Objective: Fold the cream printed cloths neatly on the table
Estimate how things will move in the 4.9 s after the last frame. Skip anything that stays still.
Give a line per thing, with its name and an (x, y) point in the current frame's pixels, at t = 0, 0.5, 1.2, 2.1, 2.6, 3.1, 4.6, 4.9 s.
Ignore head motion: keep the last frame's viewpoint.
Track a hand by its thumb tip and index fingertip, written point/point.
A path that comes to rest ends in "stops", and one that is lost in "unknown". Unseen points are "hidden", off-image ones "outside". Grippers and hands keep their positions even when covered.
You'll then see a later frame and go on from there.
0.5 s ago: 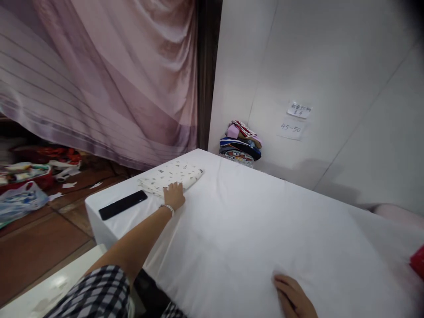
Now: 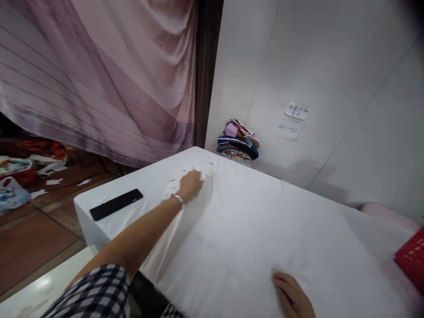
cream cloth with small mixed motifs: (192, 178) (271, 256) (280, 268) (281, 276) (283, 264) (256, 231) (267, 203) (258, 214)
left hand: (200, 183)/(200, 181) (241, 233)/(240, 222) (250, 239)/(252, 235) (253, 255)/(253, 243) (240, 213)/(234, 207) (212, 208)/(205, 207) (253, 145)/(251, 146) (224, 194)/(222, 189)
right hand: (277, 290)/(271, 281) (296, 278)/(294, 266) (295, 285)/(289, 274) outside/(297, 293) (352, 297)/(339, 275) (321, 281)/(319, 267) (354, 166)/(349, 165) (300, 236)/(294, 236)

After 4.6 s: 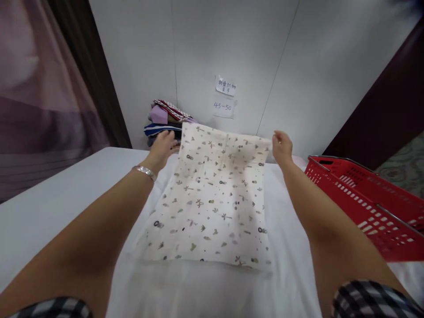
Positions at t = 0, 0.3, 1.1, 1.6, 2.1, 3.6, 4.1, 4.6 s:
cream cloth with small mixed motifs: (213, 196) (210, 209) (212, 210) (213, 214) (209, 218) (207, 218) (211, 218) (212, 237)
left hand: (179, 136)/(179, 136) (165, 205)/(162, 198) (145, 239)/(146, 230) (144, 241)/(147, 226) (219, 252)/(224, 237) (123, 217)/(117, 223) unknown
right hand: (272, 137)/(269, 137) (248, 211)/(244, 212) (264, 237)/(260, 230) (266, 238)/(261, 234) (225, 254)/(222, 239) (274, 226)/(275, 214) (346, 245)/(347, 235) (301, 240)/(301, 229)

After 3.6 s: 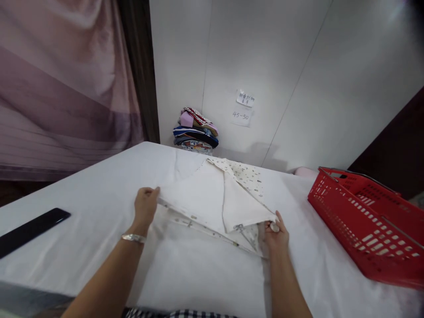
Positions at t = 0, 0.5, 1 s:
cream cloth with small mixed motifs: (217, 201) (220, 209) (219, 215)
right hand: (275, 220)/(278, 212) (345, 250)/(347, 242) (298, 236)/(301, 229)

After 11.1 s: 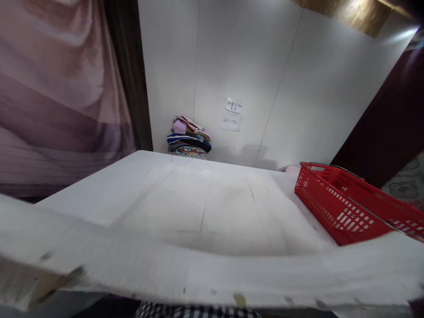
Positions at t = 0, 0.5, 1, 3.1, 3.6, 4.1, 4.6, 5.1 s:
cream cloth with small mixed motifs: hidden (208, 212) (211, 199) (221, 209) (222, 203) (207, 210) (207, 214) (211, 216)

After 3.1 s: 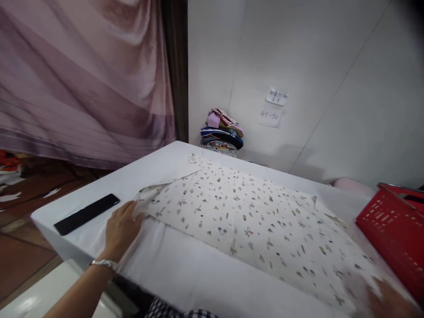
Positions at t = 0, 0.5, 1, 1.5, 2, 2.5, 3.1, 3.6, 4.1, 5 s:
cream cloth with small mixed motifs: (246, 219) (249, 215) (231, 219) (230, 222) (234, 224) (240, 223) (261, 229) (268, 231) (267, 231) (264, 232)
left hand: (140, 212)/(136, 203) (128, 198)/(130, 198) (89, 201)/(94, 203) (124, 203)/(118, 199) (166, 189)/(165, 185) (191, 210)/(193, 208) (202, 202)/(200, 202) (209, 185)/(206, 187) (231, 233)/(235, 230) (225, 230)/(230, 224)

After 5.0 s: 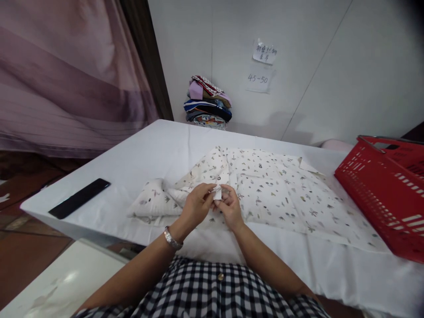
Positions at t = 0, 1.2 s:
left hand: (213, 193)/(218, 188) (211, 195)/(211, 196)
right hand: (216, 200)/(221, 187) (217, 198)/(217, 196)

